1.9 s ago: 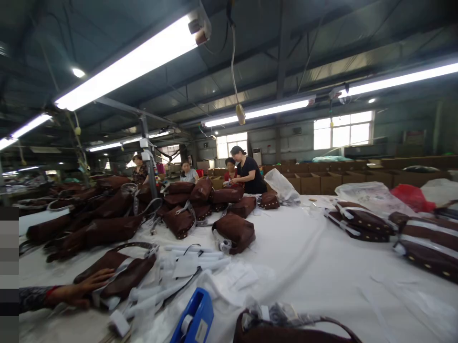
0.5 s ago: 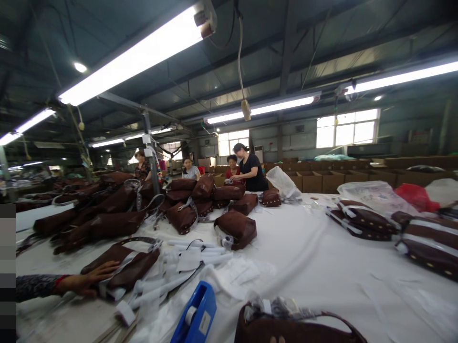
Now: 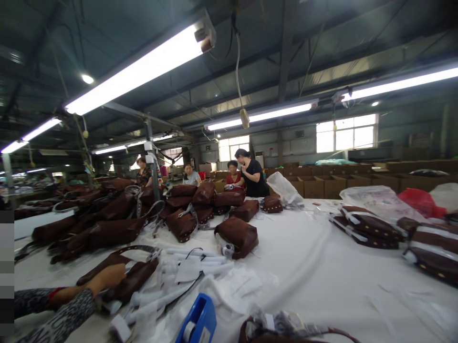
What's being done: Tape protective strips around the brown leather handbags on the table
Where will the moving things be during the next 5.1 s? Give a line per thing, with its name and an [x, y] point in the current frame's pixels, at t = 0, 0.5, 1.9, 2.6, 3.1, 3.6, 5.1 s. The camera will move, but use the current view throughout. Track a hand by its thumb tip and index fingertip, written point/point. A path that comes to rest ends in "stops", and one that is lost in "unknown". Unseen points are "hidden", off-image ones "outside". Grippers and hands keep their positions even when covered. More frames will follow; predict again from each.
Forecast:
brown leather handbag: [293, 337] outside outside outside outside outside outside
left hand: [217, 315]/[223, 307] outside outside unknown

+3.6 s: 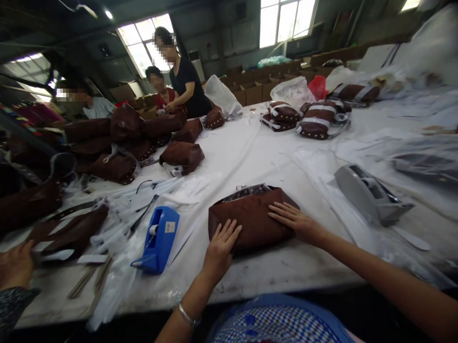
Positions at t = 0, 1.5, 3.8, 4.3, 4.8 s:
brown leather handbag: [252, 221] [250, 222] hidden hidden [249, 207]
left hand: [230, 242]/[241, 225] [221, 245]/[232, 237] unknown
right hand: [286, 223]/[268, 214] [276, 230]/[259, 230] unknown

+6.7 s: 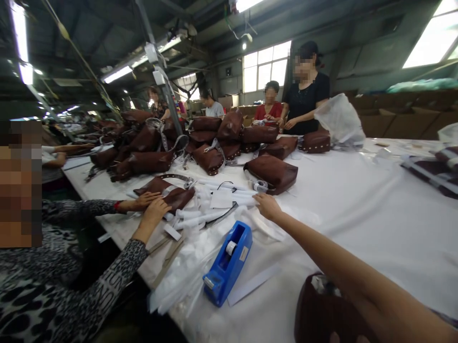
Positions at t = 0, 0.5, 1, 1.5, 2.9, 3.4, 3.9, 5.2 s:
brown leather handbag: [340, 316] outside outside outside hidden outside outside outside
white foam roll: [236, 198] [324, 221] hidden hidden hidden hidden outside outside
left hand: outside/[325, 337] [259, 323]/[270, 313] outside outside unknown
right hand: [257, 206]/[252, 198] [378, 232]/[368, 223] unknown

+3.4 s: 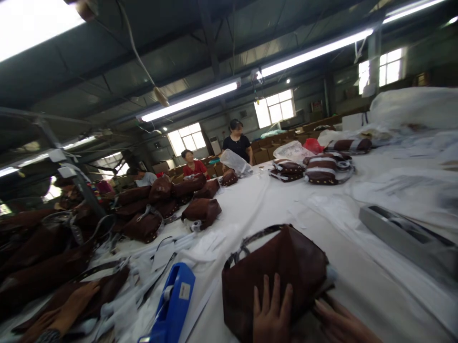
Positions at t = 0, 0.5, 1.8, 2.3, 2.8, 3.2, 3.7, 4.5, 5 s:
brown leather handbag: [276, 276] [254, 257] [245, 254] [243, 257] [239, 250] [242, 247] [263, 262] [265, 272] [269, 269]
white foam roll: [329, 277] [277, 255] [258, 248] [255, 249] [248, 247] [252, 239] [299, 258] hidden hidden
translucent protective strip: hidden hidden hidden [351, 320] [296, 243] [320, 312] [323, 313] [330, 325] [330, 327]
left hand: [292, 311]/[287, 282] [257, 288]/[254, 264] [245, 281]/[237, 257] [244, 279]/[234, 255] [236, 270]/[228, 254] [242, 274]/[232, 249] [267, 286]/[280, 264] [289, 293]/[292, 275] [286, 295]/[292, 278]
right hand: [315, 298]/[306, 290] [322, 296]/[310, 275] [356, 265]/[358, 270] [335, 261]/[330, 249] [308, 286]/[296, 260] [276, 264]/[269, 245] [330, 253]/[321, 249] [266, 238]/[266, 231] [267, 232]/[271, 230]

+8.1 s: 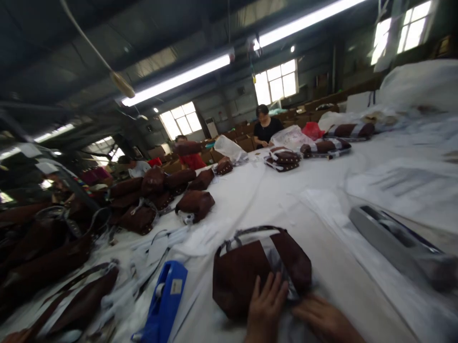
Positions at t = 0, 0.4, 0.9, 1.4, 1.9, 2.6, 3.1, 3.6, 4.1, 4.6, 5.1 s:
piece of clear tape: hidden hidden hidden hidden hidden hidden hidden hidden [417, 231] outside [426, 284]
left hand: [285, 299]/[289, 285] [279, 302]/[288, 285] [276, 300]/[287, 282] [281, 302]/[290, 283] [280, 304]/[289, 289] [282, 305]/[287, 300] [278, 297]/[288, 281] [272, 297]/[283, 271] stops
right hand: [304, 310]/[289, 305] [309, 306]/[297, 302] [310, 331]/[297, 329] [313, 329]/[296, 324] [305, 295]/[288, 290] [285, 270]/[280, 271] [276, 260]/[283, 254] [391, 239]/[390, 232] [413, 228]/[419, 233] outside [456, 298]/[424, 290]

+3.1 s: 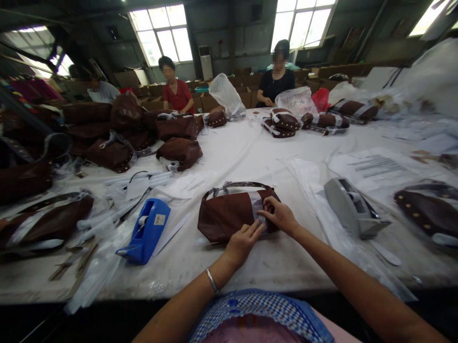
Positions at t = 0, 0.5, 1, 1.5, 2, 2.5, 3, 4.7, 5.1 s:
brown leather handbag: [236, 213] [236, 217] [236, 215] [234, 216] [234, 217] [236, 214] [237, 214] [235, 204] [230, 201]
white foam roll: hidden hidden hidden hidden hidden hidden hidden [274, 203] [260, 202]
translucent protective strip: [258, 210] [258, 211] [258, 211] [257, 210] [258, 210] [256, 208] [258, 210] [247, 197] [244, 192]
piece of clear tape: hidden hidden [375, 203] [382, 236] [370, 236] [258, 209] hidden hidden hidden
left hand: [253, 234]/[264, 225] [247, 234]/[262, 218] [247, 235]/[261, 219] [247, 235]/[262, 220] [248, 236]/[261, 220] [253, 235]/[261, 224] [253, 234]/[260, 224] [211, 233]/[217, 219] [208, 226]/[213, 211]
right hand: [258, 210]/[264, 206] [356, 206]/[357, 201] [375, 201]/[375, 204] [386, 232]/[382, 235] [386, 245]/[366, 239] [258, 216]/[262, 215] [251, 186]/[260, 185] [236, 228]/[228, 229] [300, 229]/[300, 214]

